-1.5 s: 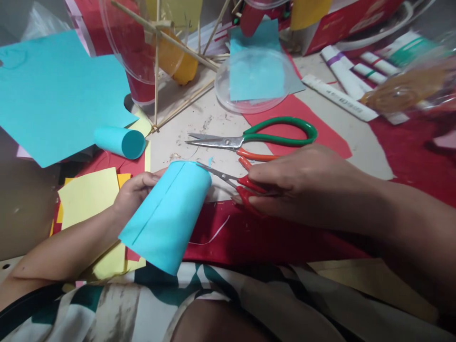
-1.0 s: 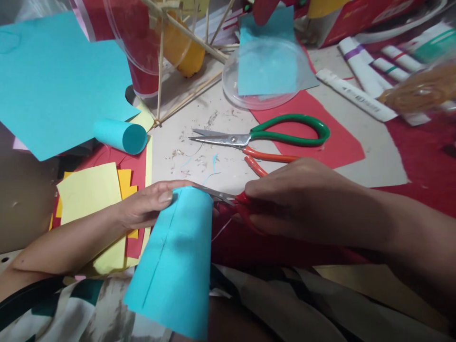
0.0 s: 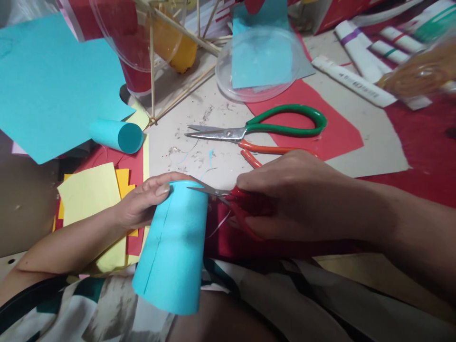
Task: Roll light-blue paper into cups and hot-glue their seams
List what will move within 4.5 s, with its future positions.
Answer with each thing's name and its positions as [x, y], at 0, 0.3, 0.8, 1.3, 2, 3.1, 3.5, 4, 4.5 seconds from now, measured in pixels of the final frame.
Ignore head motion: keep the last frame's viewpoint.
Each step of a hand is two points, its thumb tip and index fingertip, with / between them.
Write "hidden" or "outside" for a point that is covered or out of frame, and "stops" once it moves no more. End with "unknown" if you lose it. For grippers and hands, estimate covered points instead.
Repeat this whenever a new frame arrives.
large light-blue paper cup: [175, 247] [174, 250] [169, 248] [165, 247] [172, 250] [172, 248] [171, 251] [170, 258] [169, 265]
small red-handled scissors: [231, 198] [229, 198] [227, 196] [227, 196] [230, 201] [232, 201] [232, 201] [232, 204] [230, 208]
left hand: [174, 187]/[196, 188] [172, 188]/[201, 190] [173, 181]/[207, 190] [172, 181]/[202, 189] [178, 190]/[201, 191] [181, 193]/[202, 194] [181, 193]/[202, 196] [185, 200]/[205, 202] [183, 199]/[205, 206]
right hand: [241, 208]/[263, 207] [237, 212]/[262, 209] [236, 210]/[260, 209] [238, 211]/[263, 210] [245, 213]/[271, 210] [248, 207]/[272, 211] [248, 208]/[273, 211] [249, 210]/[273, 214] [247, 215]/[276, 222]

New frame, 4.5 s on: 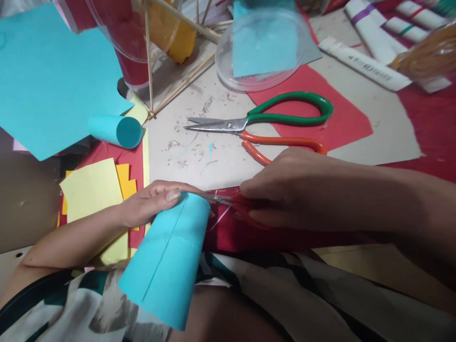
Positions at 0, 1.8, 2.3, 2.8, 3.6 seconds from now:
large light-blue paper cup: [169, 257] hidden [148, 215] [153, 199] [161, 177]
small red-handled scissors: [231, 201] [224, 170] [208, 175] [224, 159] [218, 173]
right hand: [248, 208]/[277, 214] [197, 210]/[257, 193] [190, 211]/[232, 198] [202, 188]/[242, 190] [206, 229]/[205, 197]

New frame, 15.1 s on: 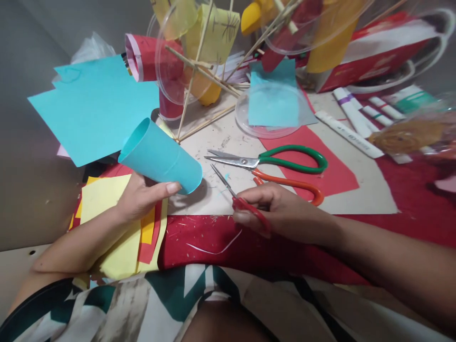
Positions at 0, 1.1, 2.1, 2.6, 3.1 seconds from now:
large light-blue paper cup: [160, 158] [190, 169] [181, 175] [163, 162] [155, 190]
small red-handled scissors: [238, 200] [246, 223] [257, 211] [254, 203] [240, 206]
left hand: [179, 183]/[176, 166] [198, 196]/[183, 152] [190, 209]/[190, 150] [190, 193]/[180, 155] [194, 210]/[172, 160]
right hand: [225, 227]/[258, 227] [239, 255]/[270, 243] [244, 236]/[278, 236] [241, 227]/[274, 227] [227, 231]/[261, 228]

